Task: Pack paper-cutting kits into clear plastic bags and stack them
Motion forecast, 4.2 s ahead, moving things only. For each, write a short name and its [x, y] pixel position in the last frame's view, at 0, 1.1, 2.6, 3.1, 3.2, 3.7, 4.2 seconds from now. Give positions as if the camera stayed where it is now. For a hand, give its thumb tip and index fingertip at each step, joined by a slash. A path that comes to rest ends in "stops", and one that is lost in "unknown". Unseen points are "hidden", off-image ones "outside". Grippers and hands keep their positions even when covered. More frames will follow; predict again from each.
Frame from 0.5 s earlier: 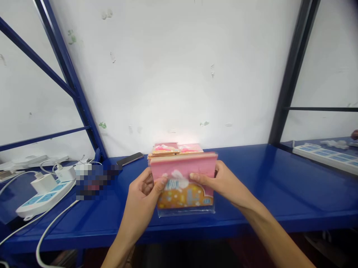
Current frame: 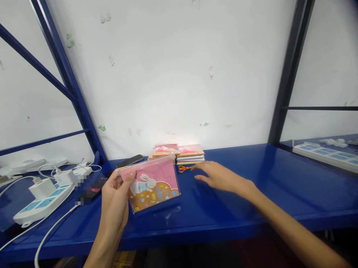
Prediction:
pink and orange paper-cutting sheets: [152, 185] [158, 184] [157, 184] [165, 190] [169, 191] [166, 187] [168, 187]
clear plastic bag: [153, 186] [157, 185] [155, 185] [165, 189] [168, 190] [166, 186] [168, 187]
small orange scissors: [185, 169] [185, 184] [157, 176] [165, 206] [168, 208] [166, 201] [167, 201]
left hand: [139, 168]/[134, 166] [149, 169]/[145, 168] [147, 170]/[147, 167] [154, 173]/[152, 166] [157, 174]/[155, 168] [154, 175]/[145, 163] [151, 178]/[151, 172]
right hand: [195, 176]/[190, 170] [187, 186]/[192, 184] [155, 164]/[155, 170] [169, 168]/[166, 159] [173, 168]/[171, 163] [181, 166]/[181, 167] [185, 167]/[187, 170]

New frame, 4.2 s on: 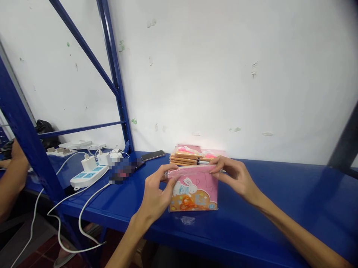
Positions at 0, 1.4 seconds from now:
left hand: [177, 176]/[177, 169] [180, 178]/[185, 176]
right hand: [215, 172]/[216, 176] [204, 175]/[201, 174]

